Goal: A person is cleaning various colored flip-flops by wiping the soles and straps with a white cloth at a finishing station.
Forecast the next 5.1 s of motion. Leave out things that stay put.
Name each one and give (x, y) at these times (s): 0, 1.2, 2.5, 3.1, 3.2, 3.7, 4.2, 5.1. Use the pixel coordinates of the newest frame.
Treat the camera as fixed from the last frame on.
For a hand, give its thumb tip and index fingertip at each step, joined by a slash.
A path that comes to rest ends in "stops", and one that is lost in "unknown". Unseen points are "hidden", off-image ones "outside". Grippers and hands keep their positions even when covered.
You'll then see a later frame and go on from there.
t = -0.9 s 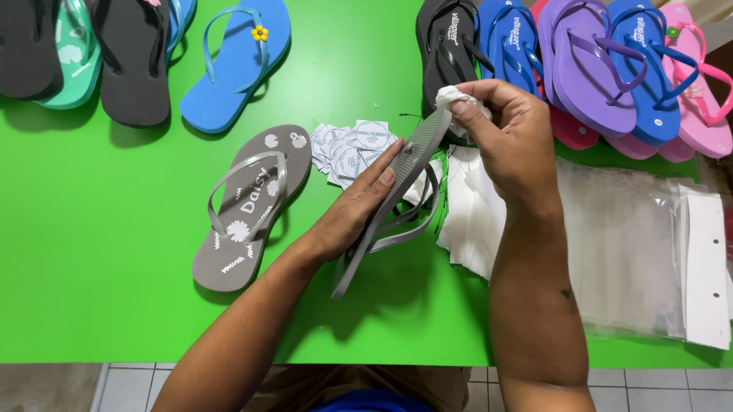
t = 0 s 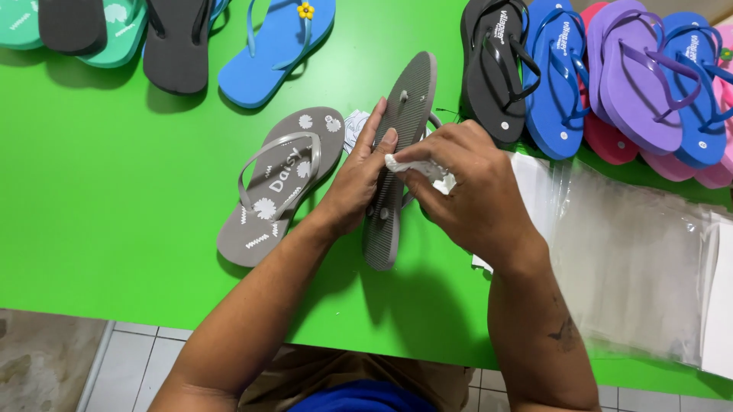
gray Daisy flip-flop: (399, 158) (312, 116) (334, 127) (356, 127) (354, 128) (403, 170) (437, 225) (416, 243)
crumpled white wiping cloth: (421, 172) (393, 224) (399, 185) (541, 137) (555, 155) (454, 264) stops
left hand: (392, 131)/(386, 97) (287, 99)/(333, 88) (294, 106)/(360, 95) (348, 119)/(360, 99) (349, 121)/(361, 106) (406, 158)/(400, 144) (450, 190)/(456, 173) (426, 195)/(429, 169)
right hand: (406, 171)/(400, 159) (388, 237)/(377, 233) (384, 199)/(390, 181) (531, 120)/(541, 104) (558, 136)/(553, 120) (490, 178)/(482, 156) (471, 183)/(463, 190) (466, 183)/(458, 201)

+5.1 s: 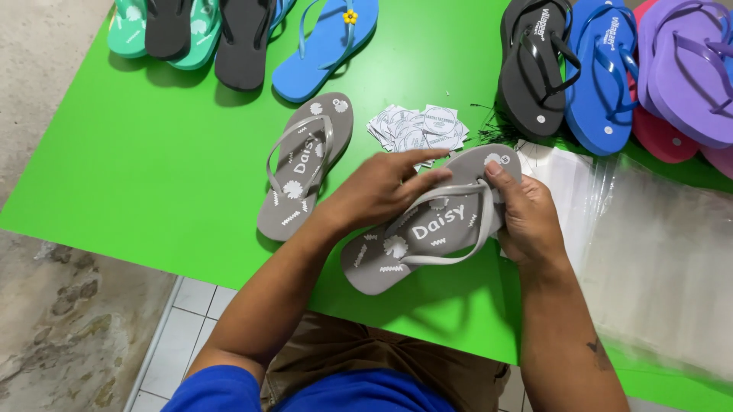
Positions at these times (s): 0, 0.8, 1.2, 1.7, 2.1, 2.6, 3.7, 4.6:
gray Daisy flip-flop: (435, 222) (440, 172) (444, 149) (383, 161) (385, 164) (386, 145) (403, 131) (637, 30)
gray Daisy flip-flop: (305, 166) (316, 126) (338, 85) (298, 63) (298, 62) (335, 53) (348, 49) outside
left hand: (443, 171)/(450, 151) (312, 136)/(252, 73) (275, 69)/(363, 56) (269, 66)/(325, 45) (262, 80)/(351, 60) (357, 120)/(375, 80) (338, 133)/(364, 93) (376, 114)/(397, 98)
right hand: (488, 167)/(481, 185) (523, 154)/(504, 146) (525, 158)/(532, 139) (434, 212)/(419, 216) (446, 195)/(431, 207) (459, 182)/(444, 206) (440, 196)/(435, 182) (640, 85)/(633, 101)

